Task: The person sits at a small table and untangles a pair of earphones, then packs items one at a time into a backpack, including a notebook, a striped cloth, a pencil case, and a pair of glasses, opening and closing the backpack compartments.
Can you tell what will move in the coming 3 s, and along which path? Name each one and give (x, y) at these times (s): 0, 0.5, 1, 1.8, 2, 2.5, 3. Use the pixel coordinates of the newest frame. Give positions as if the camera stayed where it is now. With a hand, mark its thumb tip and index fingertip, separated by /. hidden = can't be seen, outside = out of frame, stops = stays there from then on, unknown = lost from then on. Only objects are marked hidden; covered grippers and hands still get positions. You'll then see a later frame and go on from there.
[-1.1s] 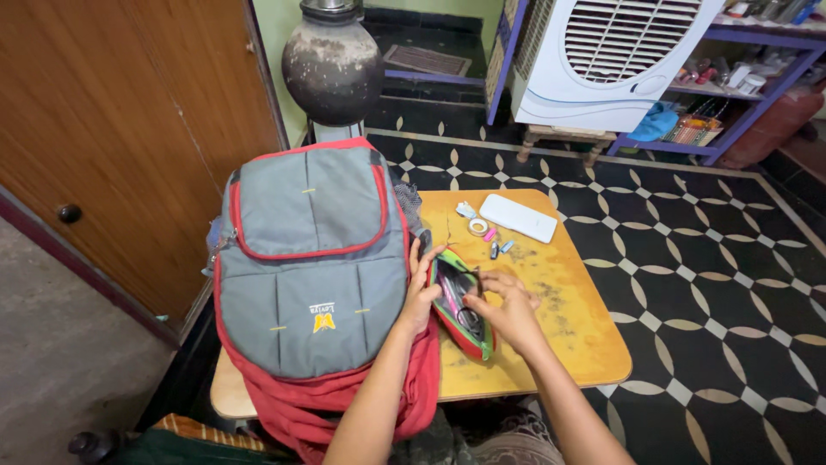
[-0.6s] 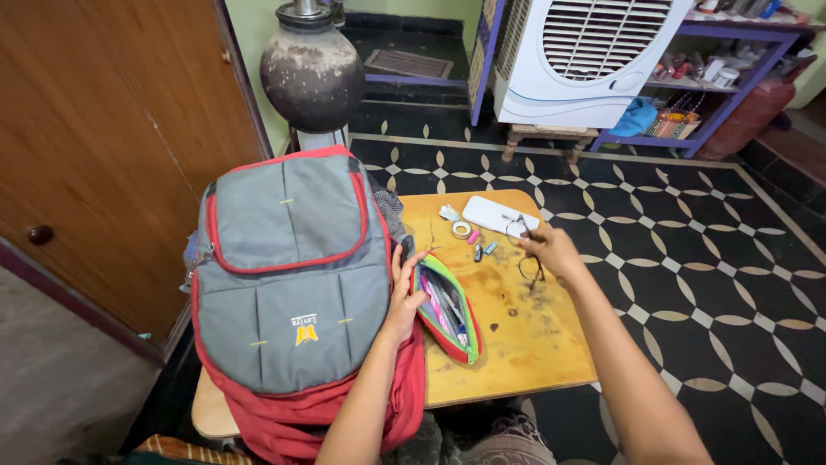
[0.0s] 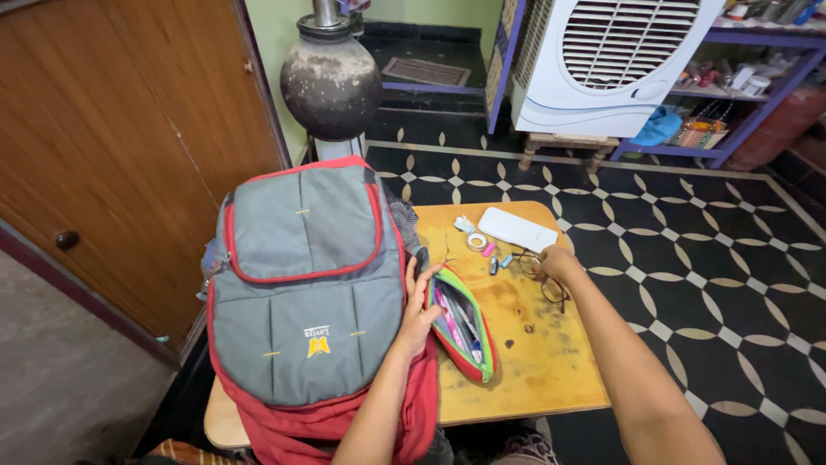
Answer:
red and green pencil case: (461, 325) (462, 327) (461, 326) (461, 324) (460, 325) (458, 317) (470, 299)
left hand: (440, 310)/(439, 266) (440, 311)/(441, 267) (443, 311)/(441, 267) (443, 310)/(439, 267) (442, 309)/(438, 267) (438, 287)/(434, 261) (423, 278)/(417, 257)
right hand: (530, 269)/(536, 267) (534, 273)/(541, 268) (535, 272)/(540, 264) (533, 271)/(543, 262) (535, 265)/(542, 255) (457, 369)/(469, 333) (507, 308)/(493, 299)

